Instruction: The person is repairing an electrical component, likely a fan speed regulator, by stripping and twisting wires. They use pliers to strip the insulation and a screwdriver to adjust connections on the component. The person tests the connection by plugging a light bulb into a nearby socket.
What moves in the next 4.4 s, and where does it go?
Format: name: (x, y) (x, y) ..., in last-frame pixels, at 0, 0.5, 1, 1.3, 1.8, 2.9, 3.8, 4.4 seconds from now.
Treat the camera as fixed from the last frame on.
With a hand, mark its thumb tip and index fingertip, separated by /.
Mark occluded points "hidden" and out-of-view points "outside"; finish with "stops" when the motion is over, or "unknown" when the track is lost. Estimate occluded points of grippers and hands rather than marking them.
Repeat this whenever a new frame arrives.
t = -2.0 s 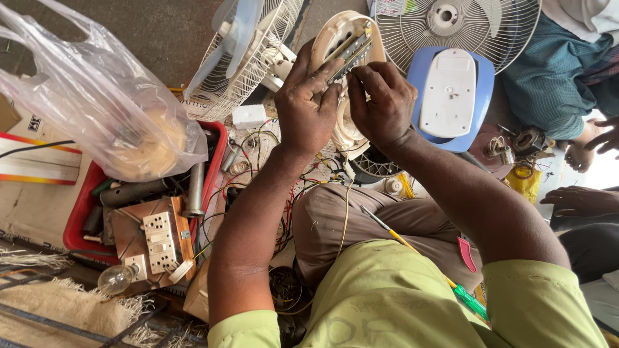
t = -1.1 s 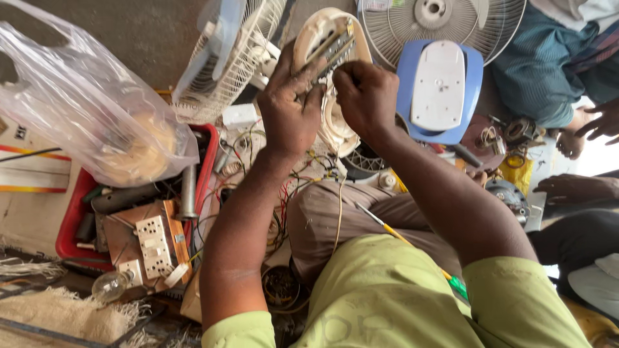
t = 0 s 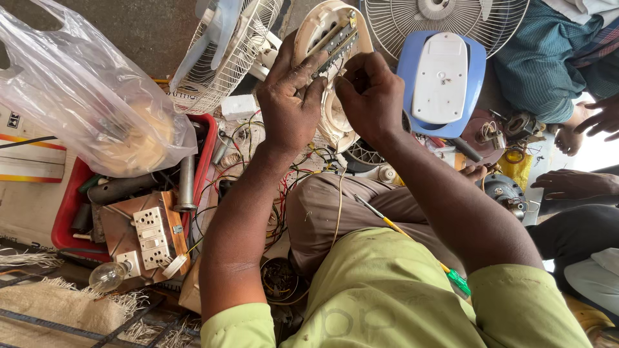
cream table fan with open base: (334, 63) (340, 58) (340, 66) (324, 71) (326, 69) (330, 69) (332, 71) (346, 58)
left hand: (326, 79)/(327, 49) (329, 79)/(332, 50) (331, 87)/(330, 58) (314, 87)/(311, 58) (321, 86)/(321, 56) (323, 91)/(323, 59) (305, 80)/(302, 57) (380, 110)/(386, 96)
right hand: (341, 78)/(350, 68) (347, 70)/(346, 63) (338, 69)/(338, 78) (334, 76)/(332, 71) (336, 74)/(338, 67) (346, 68)/(335, 79) (365, 133)/(363, 126) (463, 144)/(467, 139)

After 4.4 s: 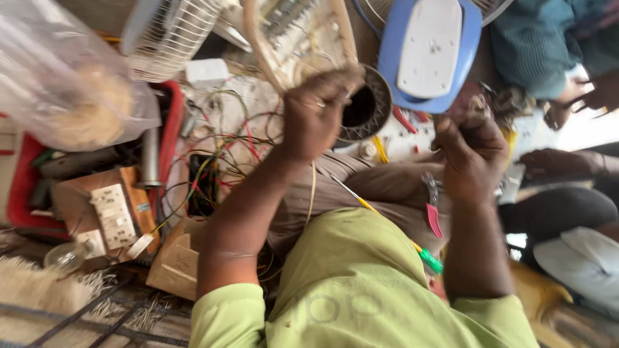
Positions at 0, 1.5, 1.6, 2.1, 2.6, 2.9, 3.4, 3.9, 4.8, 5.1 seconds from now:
red-handled wire stripper pliers: (432, 205) (388, 131) (384, 131) (379, 129) (380, 127) (381, 126) (377, 125) (429, 138) (478, 189) (418, 166)
cream power cord: (312, 189) (312, 189) (312, 189) (312, 189) (312, 189) (312, 189) (312, 189) (313, 177) (313, 158) (313, 205)
left hand: (350, 88)/(357, 72) (365, 99)/(364, 89) (364, 98)/(363, 89) (363, 108)/(363, 99) (364, 109)/(363, 100) (368, 107)/(365, 97) (376, 114)/(346, 116) (375, 165)/(359, 91) (245, 110)/(259, 114) (367, 130)/(366, 118)
right hand: (441, 125)/(445, 120) (378, 154)/(397, 106) (375, 149)/(391, 99) (374, 146)/(387, 103) (381, 143)/(389, 107) (382, 143)/(388, 107) (373, 154)/(369, 120) (403, 160)/(438, 115) (457, 188)/(470, 166) (401, 186)/(405, 139)

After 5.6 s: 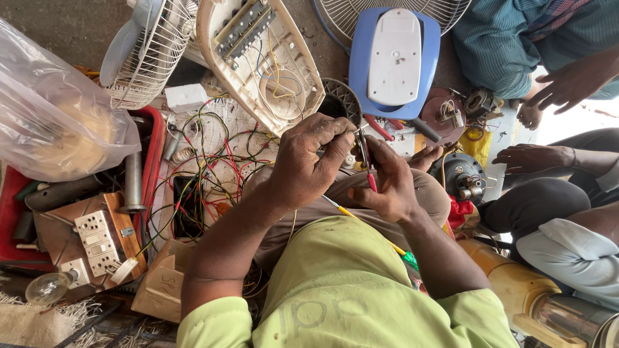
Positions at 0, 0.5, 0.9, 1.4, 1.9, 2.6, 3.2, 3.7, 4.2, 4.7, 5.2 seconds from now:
red-handled wire stripper pliers: (368, 164) (368, 166) (368, 165) (381, 164) (390, 164) (390, 183) (389, 160) (399, 177) (382, 219) stops
cream power cord: (295, 215) (298, 220) (299, 220) (291, 165) (293, 171) (292, 162) (289, 159) (283, 165) (292, 179) (283, 157) (288, 208)
left hand: (349, 135)/(352, 130) (353, 136)/(355, 129) (352, 136)/(354, 130) (390, 162)/(359, 150) (378, 144)/(379, 133) (374, 149)/(366, 156) (375, 150)/(359, 141) (366, 138)/(365, 133) (369, 197)/(372, 193) (333, 188)/(332, 189) (282, 178)/(286, 168)
right hand: (353, 195)/(357, 139) (359, 182)/(372, 142) (360, 180)/(371, 138) (376, 183)/(377, 152) (386, 186)/(400, 143) (390, 206)/(372, 179) (389, 179)/(375, 161) (388, 195)/(413, 159) (386, 201)/(376, 178) (438, 132)/(436, 122) (320, 142)/(321, 135)

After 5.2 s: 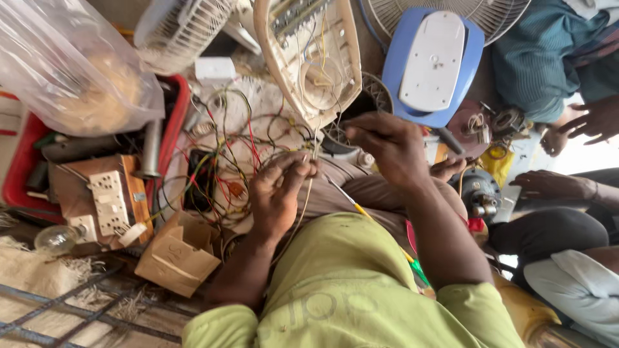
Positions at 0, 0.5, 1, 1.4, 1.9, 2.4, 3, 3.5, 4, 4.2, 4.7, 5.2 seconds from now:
cream power cord: (308, 193) (292, 229) (295, 216) (306, 131) (304, 204) (303, 204) (306, 201) (305, 199) (306, 199) (305, 199) (332, 197) (335, 197)
thin black wire: hidden (342, 118) (340, 114) (341, 115) (345, 111) (343, 110) (346, 109) (347, 106) (349, 106) (344, 108) (351, 126) (344, 124)
left hand: (306, 161)/(311, 151) (357, 146)/(352, 137) (359, 151)/(359, 139) (363, 143)/(367, 146) (358, 142)/(360, 137) (358, 140)/(360, 136) (361, 139)/(363, 135) (361, 137)/(364, 134) (361, 138)/(364, 134) (357, 136)/(360, 134) (343, 153)/(342, 149) (344, 150)/(345, 145)
right hand: (347, 129)/(348, 122) (374, 150)/(373, 142) (367, 146)/(367, 139) (371, 142)/(383, 138) (380, 138)/(379, 124) (367, 145)/(372, 139) (370, 149)/(376, 140) (374, 148)/(383, 133) (379, 147)/(380, 133) (369, 152)/(377, 140) (367, 173)/(376, 150) (348, 146)/(343, 155)

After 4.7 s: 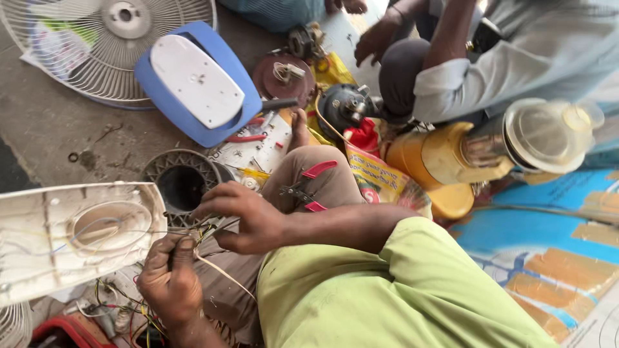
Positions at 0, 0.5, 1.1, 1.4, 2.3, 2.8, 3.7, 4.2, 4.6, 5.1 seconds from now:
cream power cord: (222, 273) (227, 267) (221, 270) (203, 300) (159, 306) (159, 306) (192, 247) (200, 276) stops
thin black wire: (155, 232) (157, 226) (152, 219) (149, 214) (139, 200) (134, 192) stops
left hand: (189, 239)/(184, 237) (189, 234)/(185, 229) (199, 236)/(199, 219) (186, 230)/(185, 225) outside outside outside outside outside outside
right hand: (222, 235)/(204, 218) (191, 225)/(198, 232) (220, 224)/(209, 220) (210, 216)/(201, 204) (212, 184)/(217, 193) (205, 199)/(210, 203) (164, 198)/(160, 194) (276, 142)/(264, 128) (284, 129)/(271, 115) (266, 167)/(262, 165)

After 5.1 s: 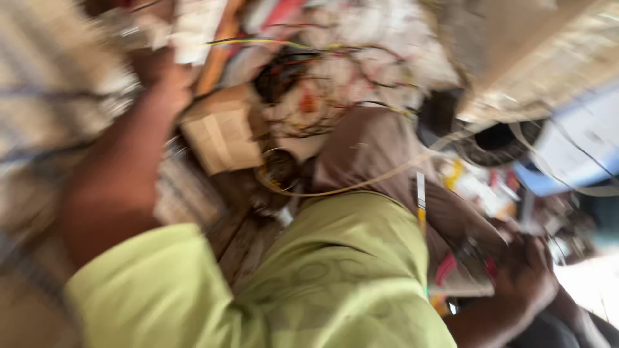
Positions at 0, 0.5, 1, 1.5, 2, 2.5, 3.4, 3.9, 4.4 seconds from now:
cream table fan with open base: (546, 68) (546, 68) (546, 68) (546, 68) (546, 68) (546, 68) (593, 54) (588, 52) (596, 51)
white plug with coloured test leads: (192, 46) (183, 53) (197, 54) (186, 64) (181, 66) (193, 63) (222, 55) stops
left hand: (164, 60)/(162, 61) (160, 46)/(164, 50) (185, 50)/(156, 49) (177, 48)/(166, 58) (177, 52)/(167, 50) (200, 52)/(154, 48) outside outside outside
right hand: (516, 239)/(517, 234) (547, 251)/(545, 243) (550, 255)/(551, 248) (555, 253)/(556, 245) (552, 252)/(552, 245) (548, 252)/(550, 244) (529, 261)/(531, 254) stops

